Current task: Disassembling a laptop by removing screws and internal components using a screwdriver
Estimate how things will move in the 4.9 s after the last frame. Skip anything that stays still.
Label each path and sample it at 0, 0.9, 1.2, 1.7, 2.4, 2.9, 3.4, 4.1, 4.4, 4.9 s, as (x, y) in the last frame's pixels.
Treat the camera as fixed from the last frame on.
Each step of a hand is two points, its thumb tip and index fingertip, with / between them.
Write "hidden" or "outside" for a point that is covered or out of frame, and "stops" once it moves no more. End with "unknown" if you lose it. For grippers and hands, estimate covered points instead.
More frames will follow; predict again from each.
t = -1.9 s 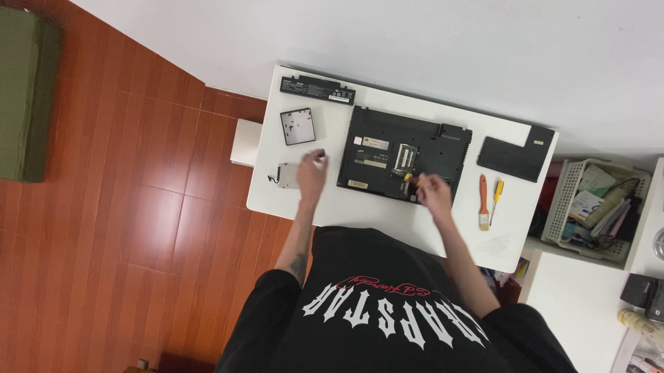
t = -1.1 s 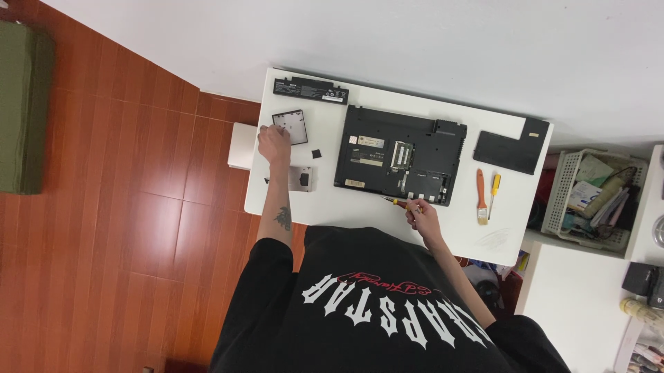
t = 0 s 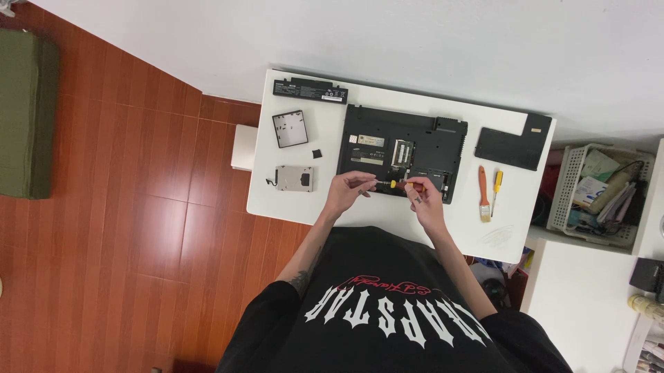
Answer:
red and yellow screwdriver: (398, 184) (455, 158) (459, 149) (453, 147) (447, 144) stops
left hand: (375, 185)/(375, 176) (373, 176)/(370, 167) (348, 178)/(345, 170) (346, 181)/(343, 174) stops
right hand: (408, 186)/(408, 181) (459, 158)/(464, 154) (462, 150)/(468, 147) (454, 148)/(458, 146) (446, 146)/(453, 144) (447, 143)/(456, 141) (446, 139)/(458, 133) (447, 140)/(452, 130) (446, 140)/(448, 131) (444, 142)/(452, 137)

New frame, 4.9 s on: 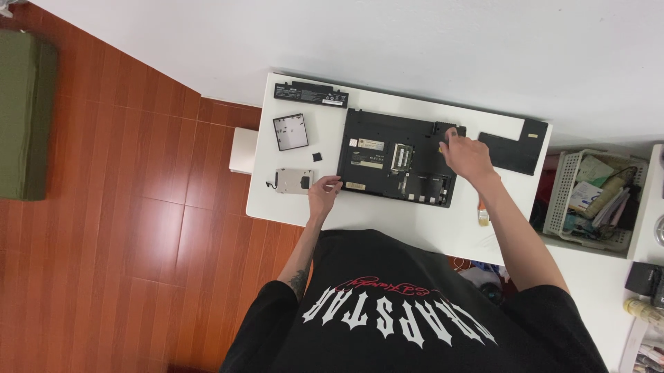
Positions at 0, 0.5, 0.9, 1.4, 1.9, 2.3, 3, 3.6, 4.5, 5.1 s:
left hand: (341, 185)/(339, 178) (341, 185)/(339, 179) (341, 185)/(339, 179) (341, 185)/(339, 179) (342, 187)/(338, 179) (342, 189)/(335, 177) (343, 188)/(336, 176) (282, 146)/(273, 139) (280, 130)/(283, 127) (289, 129)/(288, 128)

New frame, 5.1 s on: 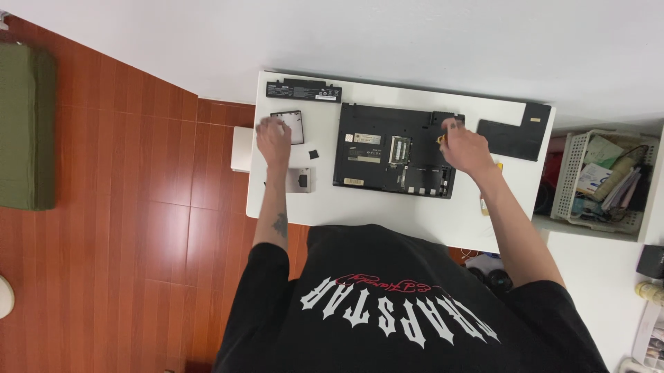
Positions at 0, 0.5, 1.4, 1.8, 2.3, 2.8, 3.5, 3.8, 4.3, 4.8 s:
red and yellow screwdriver: (442, 139) (440, 138) (444, 137) (442, 138) (443, 140) (449, 139) (446, 153) (477, 156) stops
left hand: (282, 127)/(281, 126) (341, 179)/(340, 175) (343, 173)/(341, 170) (341, 174)/(340, 170) (341, 173)/(339, 169) (341, 173)/(340, 169) (392, 156)/(394, 151) (369, 172)/(369, 168) (352, 179)/(351, 176) (352, 180)/(351, 176)
right hand: (442, 139)/(448, 133) (441, 135)/(451, 136) (441, 143)/(451, 129) (446, 143)/(450, 138) (445, 144)/(451, 138) (451, 137)/(462, 138) (458, 148)/(456, 150) (489, 151)/(490, 153) (482, 156)/(488, 158) (483, 155)/(487, 158)

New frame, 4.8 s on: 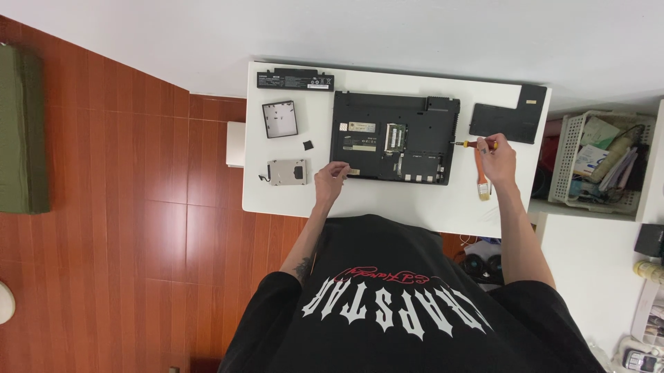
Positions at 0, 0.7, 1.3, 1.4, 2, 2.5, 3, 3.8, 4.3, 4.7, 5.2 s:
red and yellow screwdriver: (473, 144) (471, 143) (473, 145) (472, 145) (457, 141) stops
right hand: (480, 140)/(484, 142) (480, 139)/(482, 141) (482, 141)/(484, 145) (481, 141)/(484, 143) (459, 145)/(467, 142) (454, 139)/(466, 130) (455, 142)/(462, 139) (453, 132)/(467, 128) (456, 138)/(467, 130) (458, 142)/(463, 127) (457, 140)/(470, 131)

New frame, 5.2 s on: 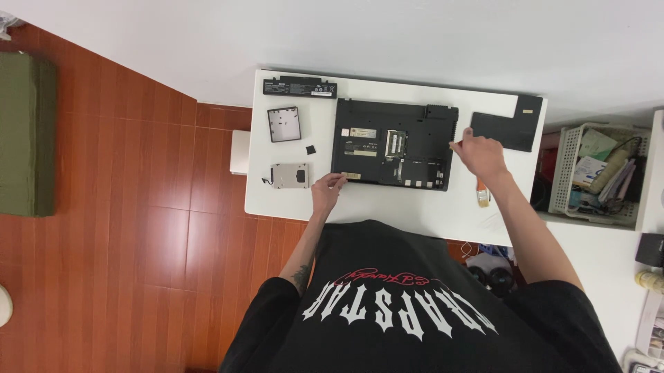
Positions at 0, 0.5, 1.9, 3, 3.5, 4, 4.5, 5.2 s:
red and yellow screwdriver: (456, 145) (460, 144) (457, 144) (408, 189) (402, 192) (377, 154) (346, 119) (338, 119)
left hand: (345, 180)/(344, 177) (345, 181)/(345, 177) (346, 179)/(345, 176) (384, 191)/(383, 186) (377, 197)/(380, 194) (362, 163)/(358, 152) (340, 173)/(329, 162) (339, 177)/(328, 165)
right hand: (457, 146)/(470, 137) (457, 149)/(465, 135) (456, 142)/(467, 142) (417, 187)/(415, 186) (407, 194)/(406, 187) (381, 154)/(384, 147) (346, 123)/(349, 118) (337, 122)/(342, 118)

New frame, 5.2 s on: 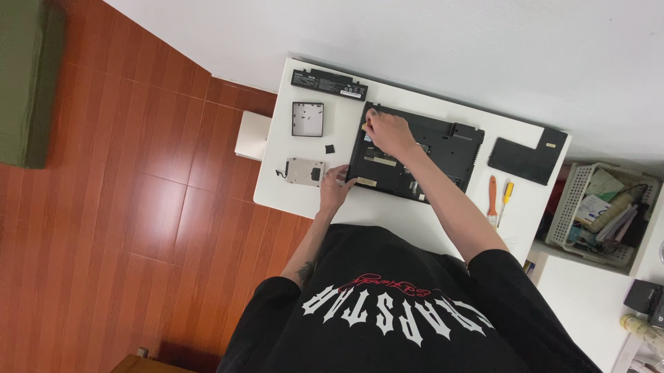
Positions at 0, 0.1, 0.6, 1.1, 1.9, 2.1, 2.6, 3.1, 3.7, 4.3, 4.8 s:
left hand: (355, 180)/(346, 167) (355, 180)/(346, 166) (355, 179)/(346, 167) (356, 180)/(346, 166) (357, 180)/(346, 167) (357, 181)/(347, 167) (357, 181)/(347, 168) (358, 186)/(348, 166) (356, 187)/(348, 166) (304, 127)/(300, 119) (307, 126)/(306, 123)

